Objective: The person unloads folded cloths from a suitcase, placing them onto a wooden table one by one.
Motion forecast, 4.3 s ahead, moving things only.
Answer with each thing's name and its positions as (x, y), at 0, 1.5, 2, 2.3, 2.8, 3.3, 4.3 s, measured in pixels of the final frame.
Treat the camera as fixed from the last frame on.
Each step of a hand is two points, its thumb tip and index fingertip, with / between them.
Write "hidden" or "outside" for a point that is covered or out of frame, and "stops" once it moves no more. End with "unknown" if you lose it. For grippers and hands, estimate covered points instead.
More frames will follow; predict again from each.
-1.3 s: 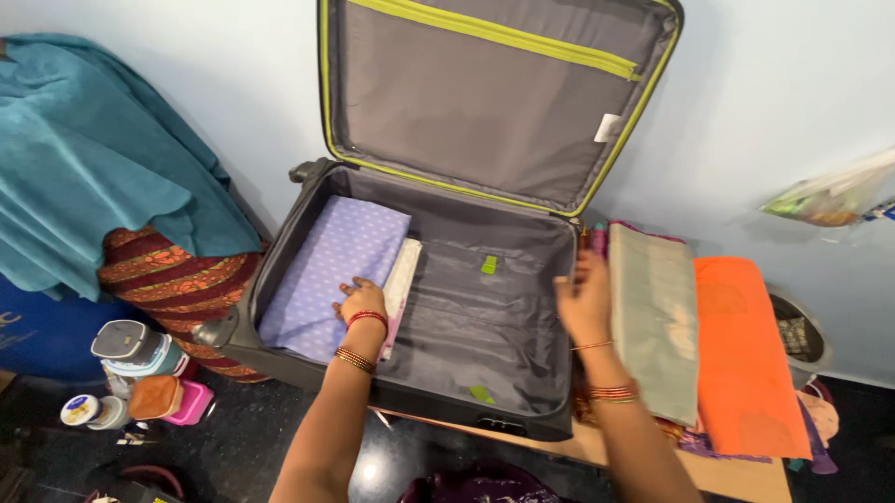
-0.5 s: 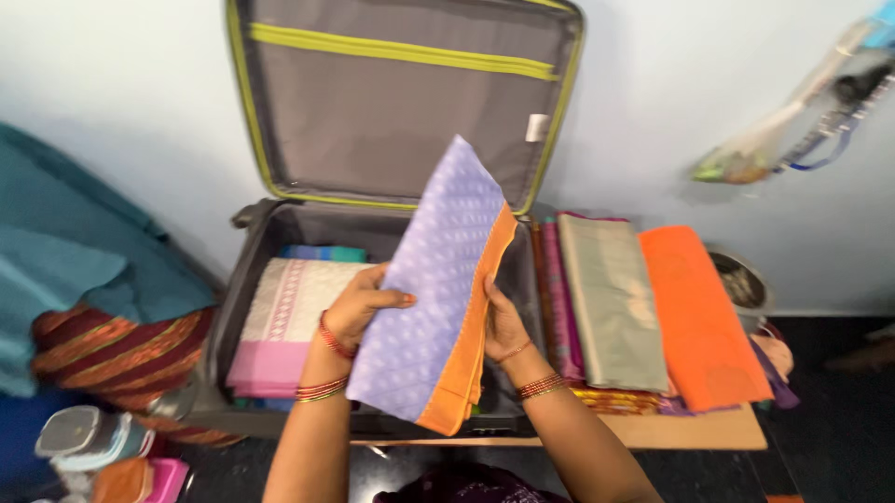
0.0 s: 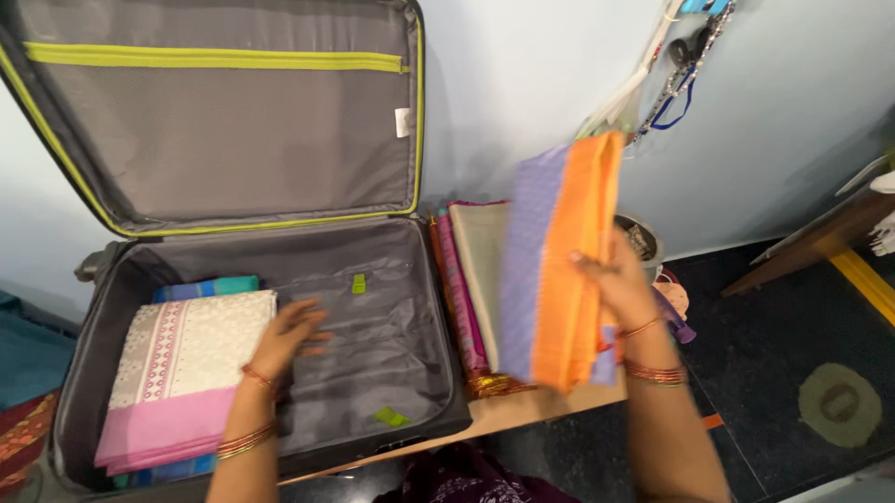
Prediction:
lavender dotted cloth with orange border: (562, 263) (623, 309) stops
cream cloth with pink border: (187, 380) (205, 361) (291, 358) (298, 350) (493, 226) (547, 261) (546, 265)
left hand: (312, 321)/(316, 301) (257, 351)/(226, 343) (345, 376)/(335, 371) (273, 338)/(276, 336) (265, 332)/(277, 347) (263, 342)/(262, 349) (260, 381)/(215, 367)
right hand: (573, 255)/(587, 223) (326, 333)/(324, 315) (330, 349)/(329, 358) (333, 331)/(333, 323) (554, 201)/(547, 207) (591, 250)/(602, 245) (342, 332)/(353, 310)

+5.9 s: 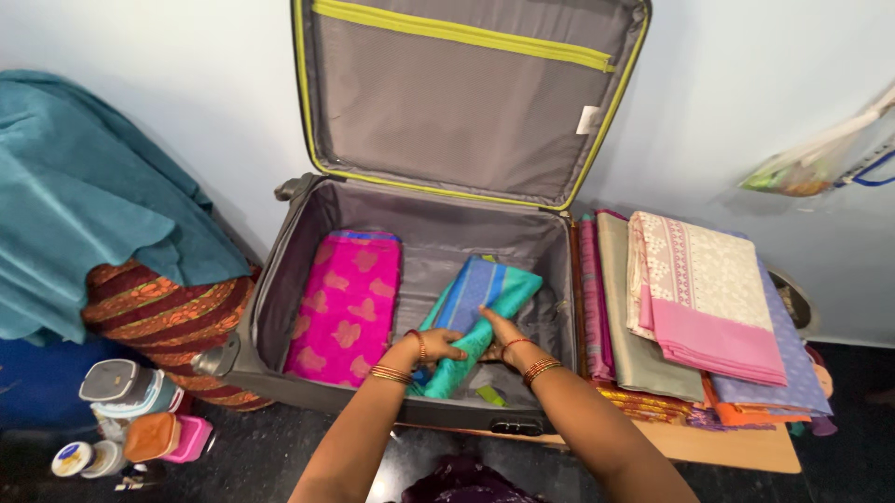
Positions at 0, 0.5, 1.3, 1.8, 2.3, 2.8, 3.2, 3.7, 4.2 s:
teal and blue striped cloth: (473, 317) (488, 293) (715, 266) (734, 262) (711, 259) stops
magenta cloth with gold motifs: (347, 307) (347, 307) (347, 307) (347, 307) (347, 307) (349, 286) (398, 282) (492, 286) (585, 269)
left hand: (463, 357)/(464, 345) (409, 295)/(403, 292) (397, 300)/(388, 299) (381, 298)/(351, 300) (399, 336)/(356, 307) (386, 322)/(355, 305) (412, 303)/(407, 292) (427, 304)/(437, 285) (437, 294)/(449, 288)
right hand: (480, 308)/(474, 321) (498, 288)/(497, 278) (723, 281)/(719, 275) (736, 282)/(752, 282) (663, 292)/(722, 296) (487, 302)/(491, 276) (479, 304)/(485, 296) (536, 273)/(499, 275) (567, 277)/(555, 265)

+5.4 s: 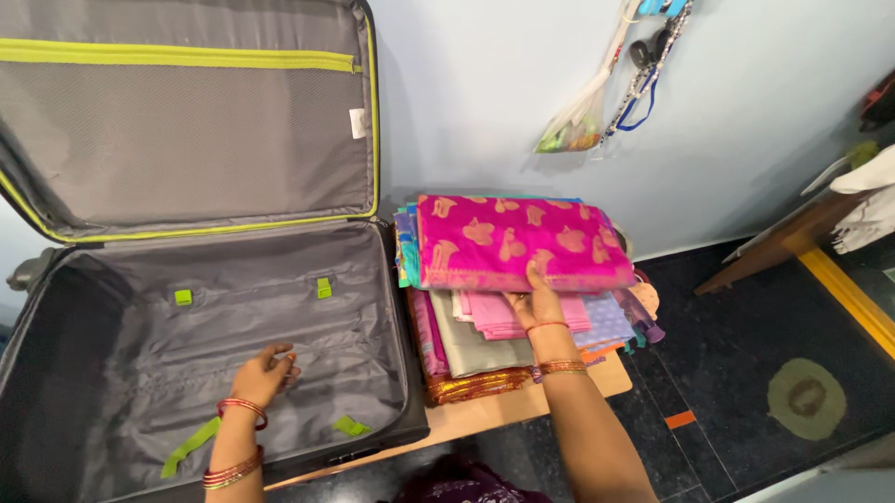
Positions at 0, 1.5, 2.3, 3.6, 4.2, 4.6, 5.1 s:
left hand: (291, 357)/(292, 350) (269, 377)/(272, 374) (268, 368)/(269, 369) (30, 387)/(27, 364) (27, 383)/(22, 355) (23, 383)/(12, 357) (15, 384)/(5, 360)
right hand: (531, 265)/(525, 258) (545, 244)/(562, 221) (470, 314)/(478, 277) (302, 289)/(339, 266) (254, 233)/(249, 248) (175, 309)/(197, 289) (288, 351)/(285, 314)

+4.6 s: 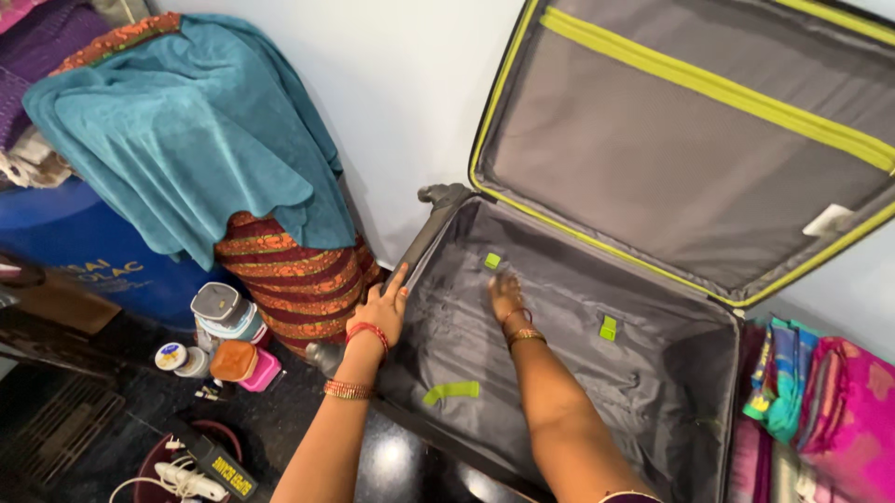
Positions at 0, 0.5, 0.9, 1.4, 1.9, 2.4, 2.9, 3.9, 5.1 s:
right hand: (485, 276)/(501, 265) (561, 376)/(571, 338) (499, 400)/(520, 373) (608, 441)/(604, 420) (550, 390)/(548, 386) (530, 389)/(537, 384) (595, 424)/(595, 406) (534, 419)/(529, 381) (560, 432)/(555, 385)

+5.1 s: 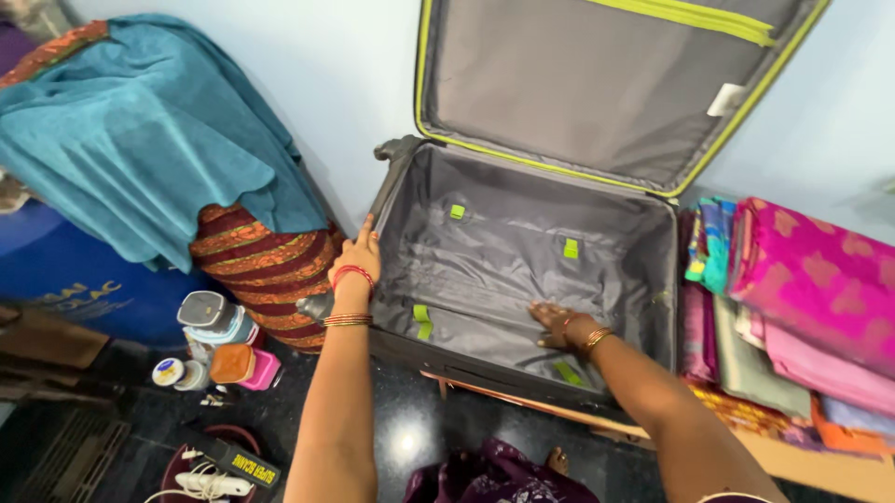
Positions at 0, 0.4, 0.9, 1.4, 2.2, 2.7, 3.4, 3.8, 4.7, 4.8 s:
left hand: (373, 233)/(368, 212) (373, 242)/(367, 221) (375, 244)/(367, 224) (575, 295)/(583, 286) (672, 304)/(669, 308) (667, 306)/(665, 308) (671, 317)/(665, 308) (665, 313)/(666, 296) (628, 288)/(626, 282) (637, 288)/(633, 282)
right hand: (534, 343)/(526, 305) (610, 363)/(613, 343) (670, 293)/(686, 292) (682, 291)/(685, 305) (685, 300)/(688, 316) (689, 291)/(684, 309) (684, 298)/(689, 310) (692, 312)/(700, 285) (671, 291)/(683, 288) (669, 293)/(682, 291)

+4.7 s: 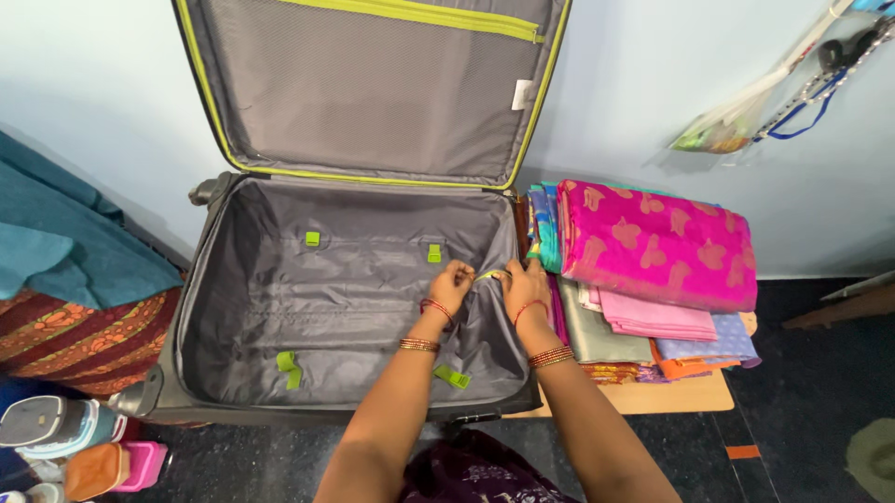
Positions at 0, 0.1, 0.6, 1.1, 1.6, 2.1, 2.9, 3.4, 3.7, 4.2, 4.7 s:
left hand: (473, 278)/(470, 273) (478, 277)/(474, 272) (486, 284)/(480, 279) (478, 279)/(473, 275) (479, 281)/(473, 278) (480, 286)/(475, 281) (490, 284)/(490, 280) (492, 287)/(480, 283) (490, 287)/(469, 283) (489, 281)/(483, 277) (490, 279)/(486, 278)
right hand: (497, 275)/(508, 270) (497, 277)/(508, 273) (494, 275)/(512, 274) (504, 277)/(503, 271) (489, 293)/(493, 287) (491, 301)/(495, 277) (496, 313)/(495, 276) (495, 316)/(501, 278) (498, 318)/(501, 280) (501, 315)/(496, 282) (494, 304)/(498, 292)

